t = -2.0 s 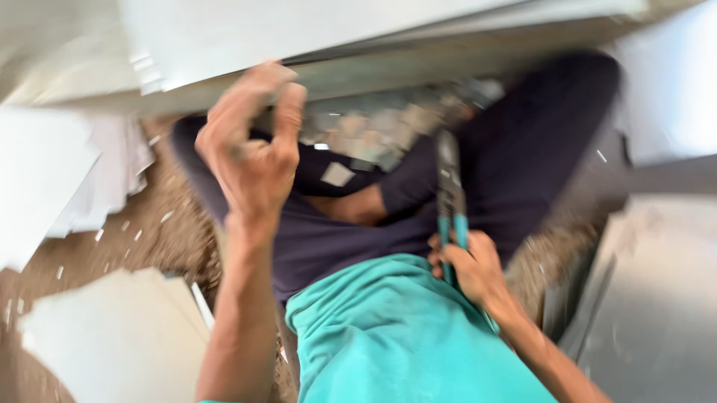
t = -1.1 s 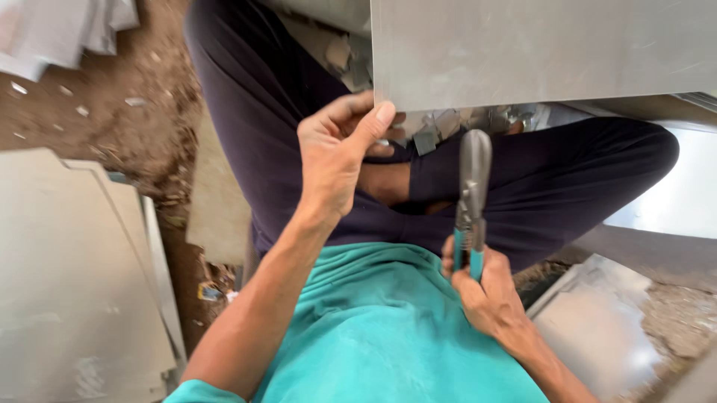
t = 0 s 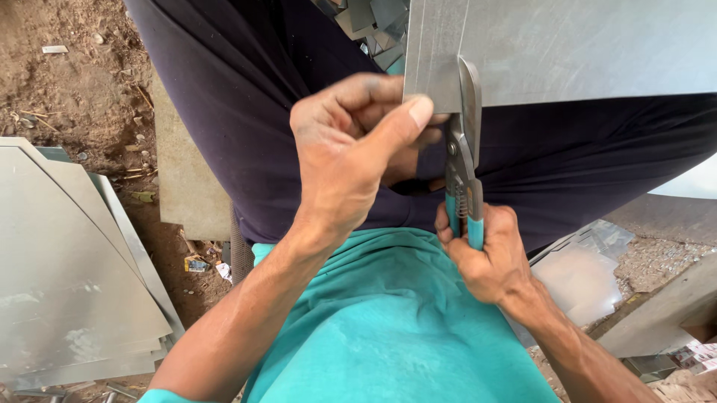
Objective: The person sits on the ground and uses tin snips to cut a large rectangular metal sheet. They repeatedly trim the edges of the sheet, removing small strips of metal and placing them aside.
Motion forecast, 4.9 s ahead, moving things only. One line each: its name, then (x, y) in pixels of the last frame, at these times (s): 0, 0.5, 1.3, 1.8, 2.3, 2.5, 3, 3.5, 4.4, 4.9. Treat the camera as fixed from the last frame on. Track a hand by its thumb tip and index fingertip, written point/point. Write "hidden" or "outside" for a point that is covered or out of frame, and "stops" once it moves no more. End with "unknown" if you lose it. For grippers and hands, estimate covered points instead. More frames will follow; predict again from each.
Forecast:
tin snips with teal handles: (464, 159) (492, 212) (573, 198) (556, 198) (509, 190) (516, 204) (481, 175) (484, 182) (571, 226) (550, 205)
large rectangular metal sheet: (566, 43) (536, 55) (571, 25) (583, 6) outside (537, 32) (638, 94) (622, 103) (598, 16) (609, 12)
left hand: (418, 100)/(421, 90) (471, 70)/(445, 129) (619, 151)/(619, 134) (648, 125)/(621, 119) (437, 95)/(462, 56) outside (477, 108)/(478, 103) (487, 114)/(477, 121) (639, 158)/(626, 147) (614, 167)/(608, 152)
right hand: (460, 240)/(447, 237) (507, 287)/(470, 249) (529, 266)/(526, 217) (544, 235)/(539, 234) (499, 253)/(496, 248) (487, 261)/(476, 256) (469, 279)/(442, 214) (474, 265)/(459, 254) (513, 282)/(513, 227) (503, 263)/(498, 230)

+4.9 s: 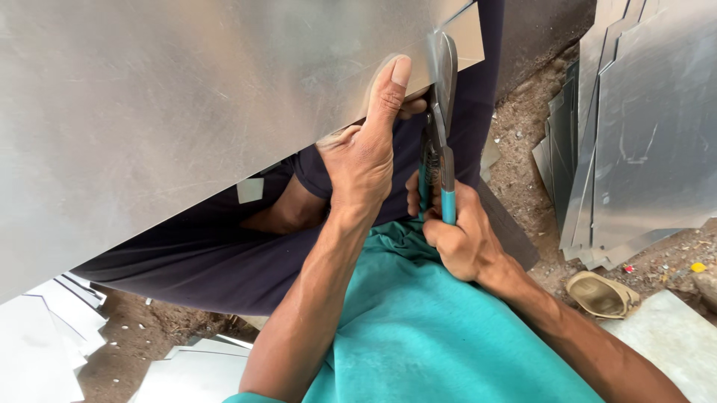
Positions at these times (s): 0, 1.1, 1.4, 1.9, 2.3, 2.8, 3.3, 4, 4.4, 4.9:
tin snips with teal handles: (439, 132) (423, 164) (423, 160) (301, 201) (305, 196) (299, 179) (354, 168) (384, 111) (399, 105) (395, 133)
large rectangular metal sheet: (185, 90) (87, 134) (60, 86) (123, 133) (132, 151) (148, 168) (166, 144) (135, 137) (101, 143) (76, 191)
left hand: (402, 85)/(400, 66) (231, 128)/(245, 104) (139, 241)/(161, 183) (170, 239)/(180, 216) (169, 236)/(179, 216) (170, 236)/(178, 222) (177, 168)/(214, 170) (308, 84)/(315, 66) (257, 71)/(277, 58) (116, 225)/(115, 184)
right hand: (433, 226)/(413, 196) (444, 220)/(436, 214) (439, 224)/(428, 215) (363, 274)/(333, 238) (354, 274)/(323, 228) (352, 235)/(340, 232) (404, 220)/(379, 197) (406, 206)/(381, 172) (435, 155)/(431, 145) (444, 189)/(441, 183)

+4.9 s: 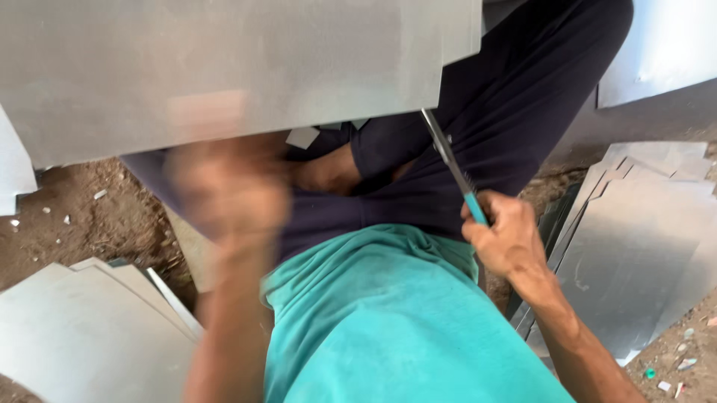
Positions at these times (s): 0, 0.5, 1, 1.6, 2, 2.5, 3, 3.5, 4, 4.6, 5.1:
tin snips with teal handles: (451, 166) (361, 184) (342, 167) (382, 181) (494, 174) (470, 165) (461, 182) (438, 192) (450, 200) (489, 180) (501, 173)
large rectangular metal sheet: (230, 58) (386, 55) (386, 59) (398, 52) (286, 62) (273, 56) (262, 38) (260, 3) (550, 138) (637, 258) (637, 258)
left hand: (222, 111)/(236, 76) (244, 141)/(251, 133) (254, 129)/(261, 126) (236, 58)/(262, 94) (456, 104)/(456, 99) (477, 100)/(474, 89) (457, 64)/(445, 75) (386, 100)/(377, 72) (591, 269)/(582, 268) (440, 143)/(448, 129) (414, 164)/(418, 154)
right hand: (475, 228)/(472, 222) (389, 273)/(358, 236) (366, 255)/(343, 226) (414, 248)/(394, 236) (461, 255)/(443, 208) (448, 249)/(436, 208) (486, 234)/(484, 226) (455, 252)/(447, 243) (447, 224)/(437, 213) (458, 231)/(445, 216) (462, 227)/(446, 213)

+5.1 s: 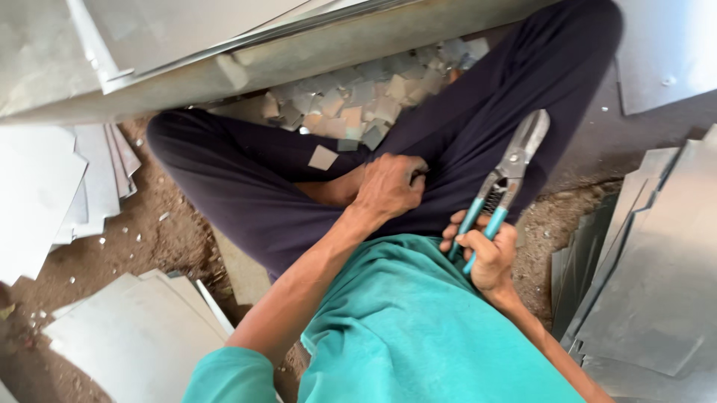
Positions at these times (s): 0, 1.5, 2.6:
tin snips with teal handles: (504, 181) (414, 173) (413, 168)
large rectangular metal sheet: (190, 22) (190, 22) (314, 6)
left hand: (419, 174)/(422, 164) (129, 62)/(65, 50) (229, 152)/(203, 118)
right hand: (465, 235)/(451, 221) (421, 224)/(411, 218) (425, 227)/(407, 218)

